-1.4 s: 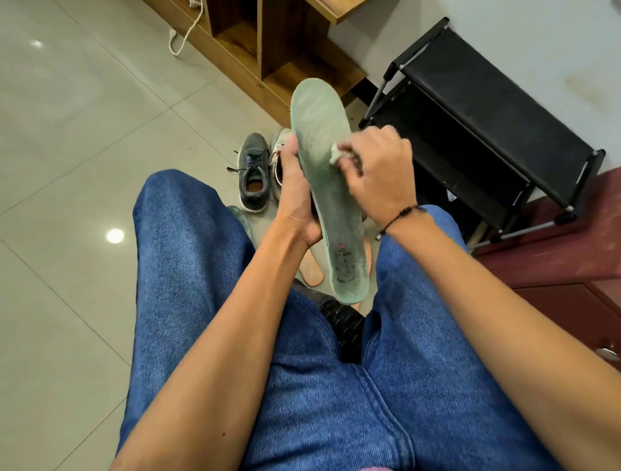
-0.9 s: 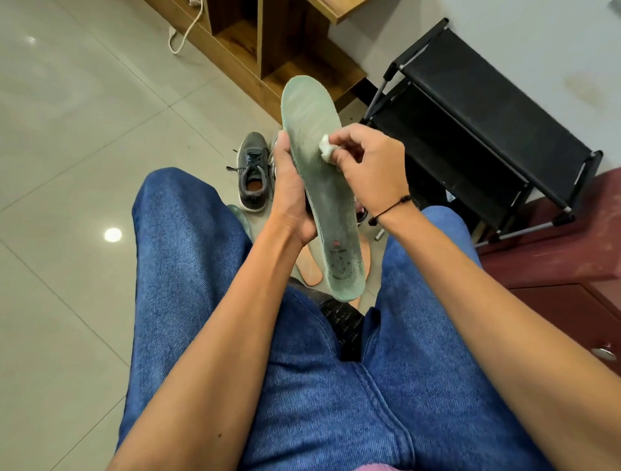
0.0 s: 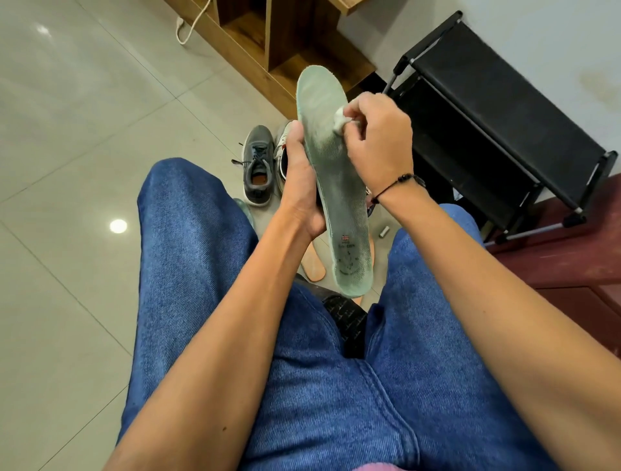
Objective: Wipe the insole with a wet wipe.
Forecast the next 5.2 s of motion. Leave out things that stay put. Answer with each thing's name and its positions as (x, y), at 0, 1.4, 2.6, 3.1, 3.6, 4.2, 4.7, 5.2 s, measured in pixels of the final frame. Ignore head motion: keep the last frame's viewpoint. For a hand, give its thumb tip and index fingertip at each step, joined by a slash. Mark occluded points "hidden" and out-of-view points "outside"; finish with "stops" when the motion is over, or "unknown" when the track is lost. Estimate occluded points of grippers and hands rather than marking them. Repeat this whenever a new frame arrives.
green insole: (338, 181) (329, 229) (315, 239) (322, 240) (338, 244) stops
crumpled white wet wipe: (341, 120) (316, 148) (297, 171) (306, 145) (323, 131) (325, 123) (307, 162) (299, 148)
left hand: (301, 121)/(363, 136) (297, 125)/(344, 131) (279, 134)/(311, 134) (288, 133)/(326, 132) (302, 134)/(341, 128) (305, 130)/(345, 133) (297, 130)/(337, 121) (302, 129)/(331, 135)
right hand: (353, 120)/(346, 117) (318, 137)/(321, 137) (303, 158)/(301, 157) (310, 138)/(315, 135) (327, 127)/(331, 128) (333, 122)/(336, 128) (308, 160)/(314, 158) (300, 151)/(302, 146)

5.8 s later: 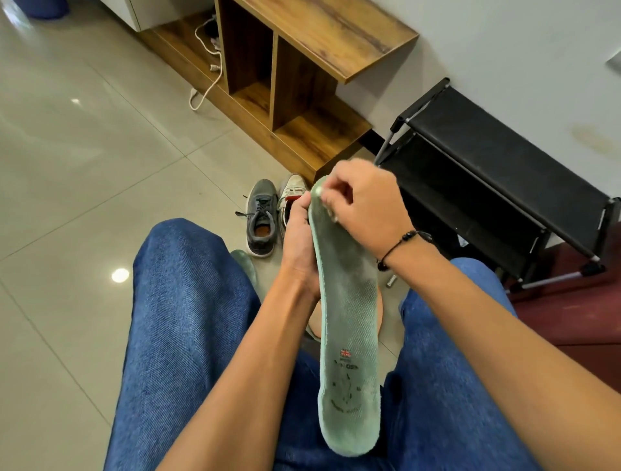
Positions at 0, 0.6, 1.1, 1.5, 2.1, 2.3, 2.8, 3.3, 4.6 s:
green insole: (348, 311) (346, 318) (349, 313) (346, 312) (350, 309) (348, 306) (351, 298) (339, 289) (323, 242)
crumpled white wet wipe: (320, 192) (312, 193) (339, 184) (324, 188) (340, 196) (344, 201) (346, 228) (349, 252) (335, 247)
left hand: (324, 191)/(354, 201) (328, 195)/(356, 199) (332, 197)/(362, 201) (320, 183)/(356, 187) (311, 189)/(347, 189) (310, 189)/(345, 187) (303, 188)/(335, 178) (286, 189)/(325, 181) (306, 192)/(345, 198)
right hand: (322, 188)/(325, 191) (316, 189)/(319, 194) (336, 169)/(339, 174) (328, 187)/(333, 188) (339, 192)/(345, 196) (341, 200)/(346, 203) (346, 226)/(349, 228) (350, 252)/(352, 253) (338, 247)/(336, 247)

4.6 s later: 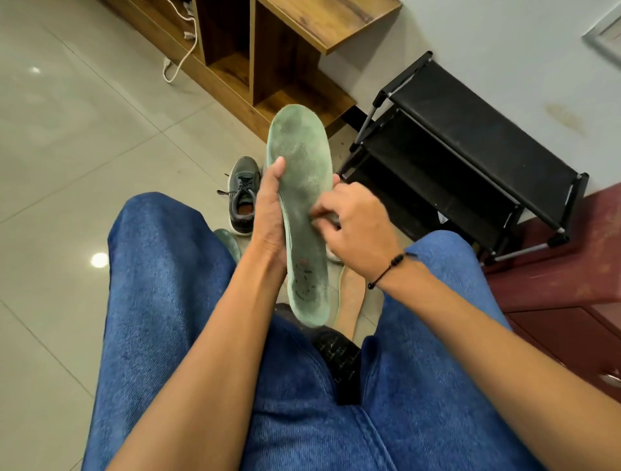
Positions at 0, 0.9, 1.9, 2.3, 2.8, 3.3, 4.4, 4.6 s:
green insole: (304, 213) (300, 184) (260, 153) (259, 151) (267, 157) (282, 161) (294, 181) (290, 204)
crumpled white wet wipe: (315, 218) (325, 220) (304, 236) (300, 234) (299, 239) (304, 236) (312, 239) (311, 262)
left hand: (286, 161)/(325, 168) (285, 163)/(327, 171) (277, 175)/(312, 170) (281, 178)/(310, 173) (283, 180)/(323, 181) (292, 183)/(328, 186) (313, 191)/(336, 183) (260, 164)/(312, 176)
right hand: (318, 218)/(316, 218) (320, 221)/(323, 214) (307, 239)/(308, 237) (298, 228)/(303, 232) (307, 238)/(300, 234) (309, 236)/(305, 232) (314, 240)/(310, 234) (310, 260)/(308, 256)

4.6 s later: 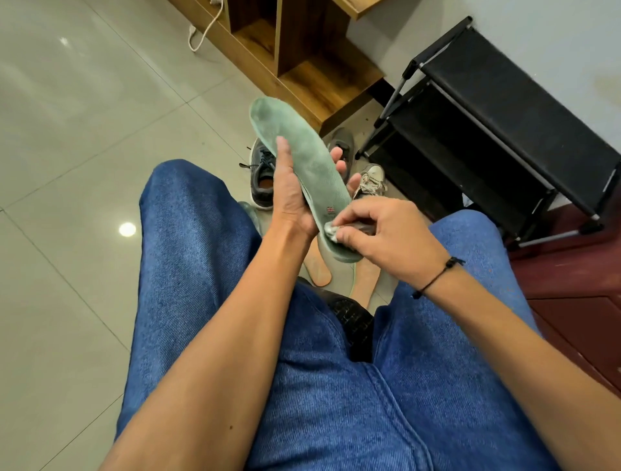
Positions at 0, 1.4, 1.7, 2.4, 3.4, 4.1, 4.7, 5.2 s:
green insole: (313, 175) (330, 223) (331, 230) (329, 227) (303, 211) (283, 226) stops
crumpled white wet wipe: (332, 231) (325, 143) (303, 146) (315, 143) (317, 209) (292, 236) (288, 242) (293, 241)
left hand: (286, 133)/(337, 148) (296, 137)/(339, 138) (298, 141)/(326, 140) (297, 138)/(332, 138) (281, 189)/(292, 196) (286, 251)/(285, 252) stops
right hand: (331, 229)/(329, 225) (323, 139)/(330, 139) (299, 143)/(300, 144) (316, 136)/(319, 140) (321, 212)/(325, 209) (293, 239)/(294, 238) (293, 243)/(289, 245) (299, 241)/(296, 244)

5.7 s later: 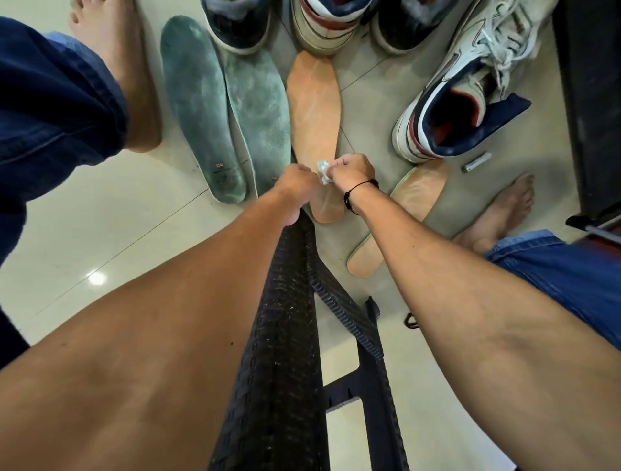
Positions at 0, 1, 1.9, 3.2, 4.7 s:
crumpled white wet wipe: (324, 171) (374, 227) hidden hidden hidden
orange insole: (316, 134) (350, 226) hidden hidden hidden
left hand: (314, 189)/(317, 179) (329, 243)/(331, 258) unknown
right hand: (329, 177)/(327, 175) (375, 227)/(394, 241) unknown

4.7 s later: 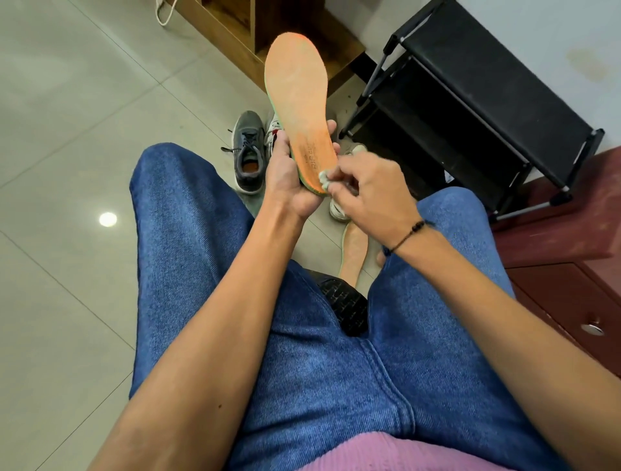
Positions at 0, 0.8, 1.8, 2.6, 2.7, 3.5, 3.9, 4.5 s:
crumpled white wet wipe: (325, 180) (308, 185) (317, 148) (322, 162) (335, 136) (341, 125) (331, 156) (345, 187)
orange insole: (303, 113) (314, 129) (338, 131) (344, 136) (348, 135) (338, 139) (327, 122) (315, 117)
left hand: (286, 128)/(334, 121) (301, 123)/(346, 134) (318, 134)/(354, 139) (324, 139)/(360, 146) (326, 137)/(363, 144) (317, 134)/(358, 144) (311, 129)/(356, 134) (293, 127)/(346, 123)
right hand: (328, 180)/(332, 178) (315, 187)/(312, 181) (325, 152)/(321, 146) (331, 168)/(325, 164) (343, 137)/(342, 136) (349, 123)/(347, 119) (342, 162)/(339, 157) (355, 190)/(348, 184)

